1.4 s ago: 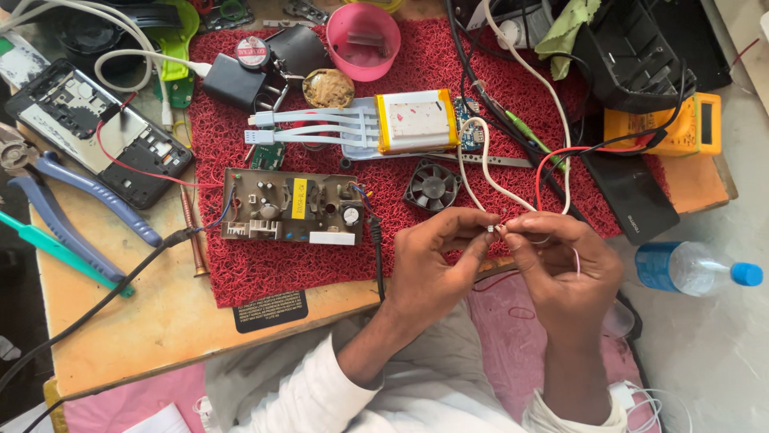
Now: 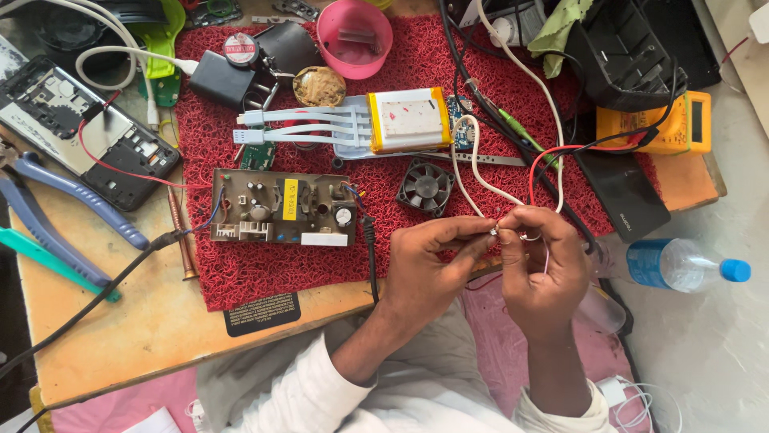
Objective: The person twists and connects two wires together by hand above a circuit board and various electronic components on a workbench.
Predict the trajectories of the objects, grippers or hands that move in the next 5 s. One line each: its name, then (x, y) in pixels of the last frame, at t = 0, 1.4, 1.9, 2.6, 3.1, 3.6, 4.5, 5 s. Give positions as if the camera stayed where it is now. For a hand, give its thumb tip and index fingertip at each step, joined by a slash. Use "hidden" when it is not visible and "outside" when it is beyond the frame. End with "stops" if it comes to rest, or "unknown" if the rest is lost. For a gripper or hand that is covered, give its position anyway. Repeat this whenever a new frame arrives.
white cable with thin stripped wires: (476, 174) (476, 176) (488, 182) (497, 184) (475, 177) stops
thin fan wire with small white connector: (494, 231) (495, 239) (501, 249) (503, 253) (505, 258) stops
left hand: (488, 239)/(490, 220) (490, 247)/(493, 227) (496, 255)/(498, 237) (500, 264)/(501, 243) (508, 270)/(504, 245) (504, 268)/(503, 251) stops
right hand: (505, 231)/(523, 212) (508, 240)/(526, 210) (550, 259)/(540, 252) (540, 262)/(533, 246) (528, 260)/(519, 246) stops

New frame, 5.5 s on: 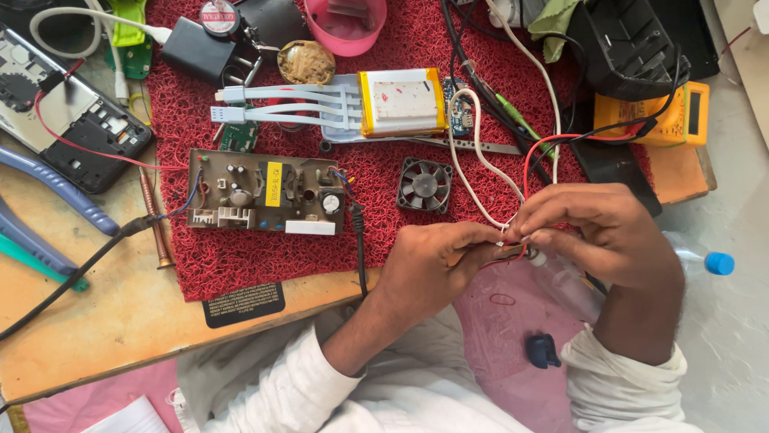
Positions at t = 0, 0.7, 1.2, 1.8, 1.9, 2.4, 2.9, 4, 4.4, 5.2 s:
white cable with thin stripped wires: (481, 156) (471, 164) (459, 176) (463, 164) (462, 164) (463, 165) (469, 163) stops
left hand: (497, 253)/(501, 234) (496, 252)/(498, 234) (494, 256)/(501, 236) (497, 253)/(498, 237) (495, 254)/(498, 236) (495, 255)/(497, 237) (497, 253)/(498, 237) (496, 245)/(496, 221) (494, 242)/(489, 218) (492, 239)/(489, 218)
right hand: (535, 238)/(526, 232) (538, 264)/(533, 256) (522, 277)/(523, 269) (516, 243)/(513, 232) (514, 243)/(511, 230) (515, 247)/(510, 236) (517, 246)/(510, 236) (510, 223)/(518, 212) (512, 225)/(514, 216) (502, 230)/(506, 219)

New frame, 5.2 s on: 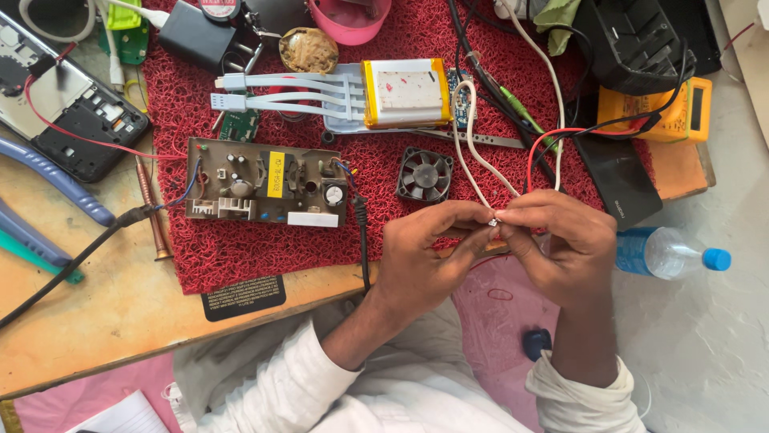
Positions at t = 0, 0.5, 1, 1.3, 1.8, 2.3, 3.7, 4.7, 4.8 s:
thin fan wire with small white connector: (493, 223) (494, 227) (495, 228) (495, 232) (498, 234) (497, 231) (496, 231) (496, 244) (497, 245)
left hand: (490, 231)/(487, 211) (496, 236)/(495, 210) (495, 240)/(495, 218) (495, 244)/(498, 224) (495, 243)/(496, 223) (492, 239)/(495, 222) (491, 238)/(492, 223) (489, 246)/(493, 234) (491, 247)/(494, 235)
right hand: (500, 223)/(504, 212) (501, 229)/(505, 217) (538, 239)/(538, 219) (568, 239)/(560, 225) (529, 236)/(529, 224) (511, 228)/(517, 217) (507, 225)/(512, 213) (509, 240)/(510, 225) (508, 241)/(511, 226)

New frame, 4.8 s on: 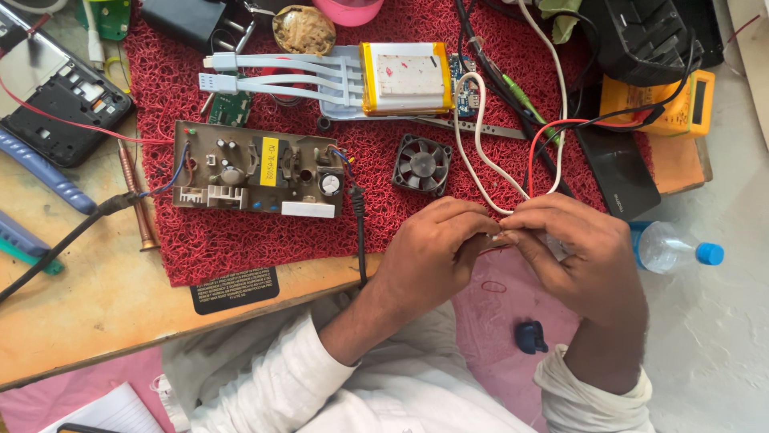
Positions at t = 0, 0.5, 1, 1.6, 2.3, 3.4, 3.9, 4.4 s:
white cable with thin stripped wires: (479, 149) (477, 151) (474, 154) (470, 153) (480, 150) (509, 145) (510, 136) (525, 157)
thin fan wire with small white connector: (496, 237) (493, 240) (494, 240) (492, 241) (489, 235) (513, 200) (510, 219) (466, 247)
left hand: (489, 240)/(494, 227) (486, 242)/(492, 229) (488, 241)/(493, 228) (481, 243)/(479, 233) (490, 243)/(496, 210) (512, 236)/(505, 193) (500, 232)/(510, 196) (467, 258)/(466, 240)
right hand: (507, 234)/(511, 218) (504, 240)/(510, 221) (505, 241)/(507, 222) (501, 244)/(503, 225) (513, 234)/(525, 217) (553, 219)/(566, 204) (545, 222)/(543, 218) (491, 250)/(504, 244)

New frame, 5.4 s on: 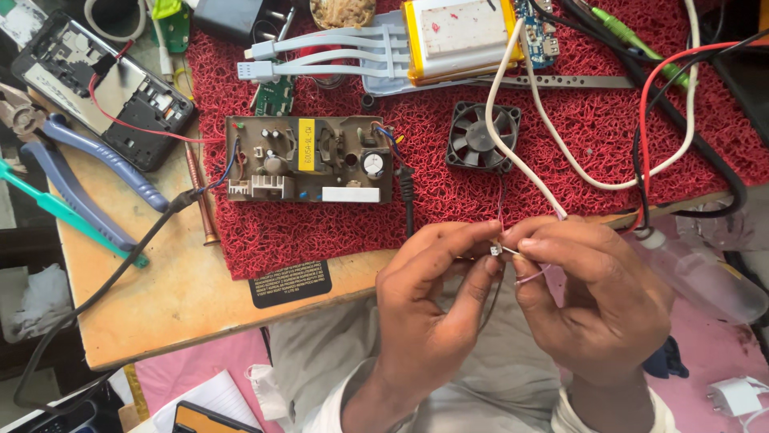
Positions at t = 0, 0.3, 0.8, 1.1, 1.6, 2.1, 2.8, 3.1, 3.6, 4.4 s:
white cable with thin stripped wires: (555, 138) (560, 141) (564, 142) (562, 144) (565, 151) (569, 146) (568, 145) (564, 144) stops
thin fan wire with small white connector: (495, 250) (502, 252) (507, 256) (509, 264) (517, 278) (527, 274) (518, 276) (521, 278) (517, 284) (520, 285)
left hand: (493, 262)/(496, 227) (499, 262)/(504, 236) (508, 269)/(497, 247) (505, 276)/(512, 240) (513, 287)/(522, 265) (515, 284)/(516, 260) (519, 283)/(512, 253) (519, 285)/(525, 257) (526, 289)/(511, 271) (521, 290)/(510, 276)
right hand: (516, 253)/(537, 242) (529, 257)/(549, 234) (532, 259)/(549, 239) (538, 262)/(554, 237) (535, 275)/(547, 263) (541, 282)/(549, 250) (548, 285)/(558, 259) (548, 277)/(561, 254) (536, 290)/(555, 266) (541, 292)/(544, 280)

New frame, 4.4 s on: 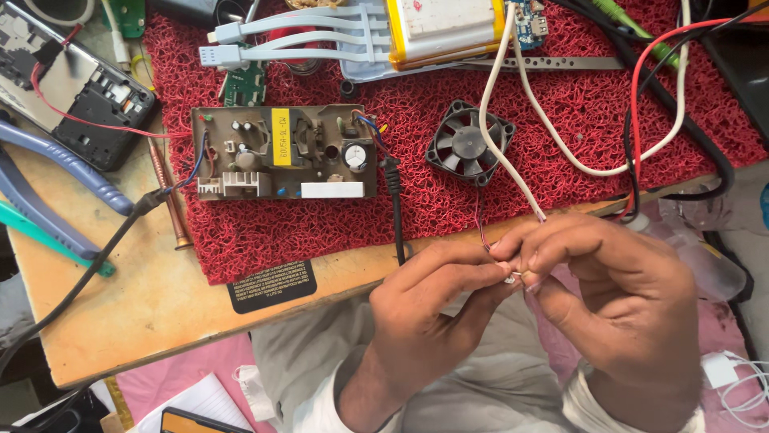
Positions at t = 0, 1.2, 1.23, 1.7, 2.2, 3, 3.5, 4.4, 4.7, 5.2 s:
white cable with thin stripped wires: (550, 127) (544, 130) (543, 131) (544, 131) (540, 130) (540, 133) (540, 134) (535, 134) (540, 132) (541, 131)
thin fan wire with small white connector: (511, 279) (502, 286) (501, 286) (503, 295) (502, 294) (502, 292) (503, 292) (502, 289) stops
left hand: (512, 283)/(501, 270) (499, 292)/(502, 273) (499, 294)/(502, 275) (497, 301)/(504, 283) (497, 300)/(503, 282) (498, 301)/(505, 277) (498, 300)/(503, 277) (497, 299)/(502, 273) (498, 296)/(504, 272) (501, 293)/(501, 268)
right hand: (532, 284)/(536, 272) (535, 290)/(532, 274) (534, 290)/(531, 274) (524, 278)/(525, 264) (519, 273)/(528, 264) (511, 280)/(527, 268) (509, 283)/(524, 270) (519, 283)/(527, 263) (520, 286)/(534, 260) (531, 280)/(548, 260)

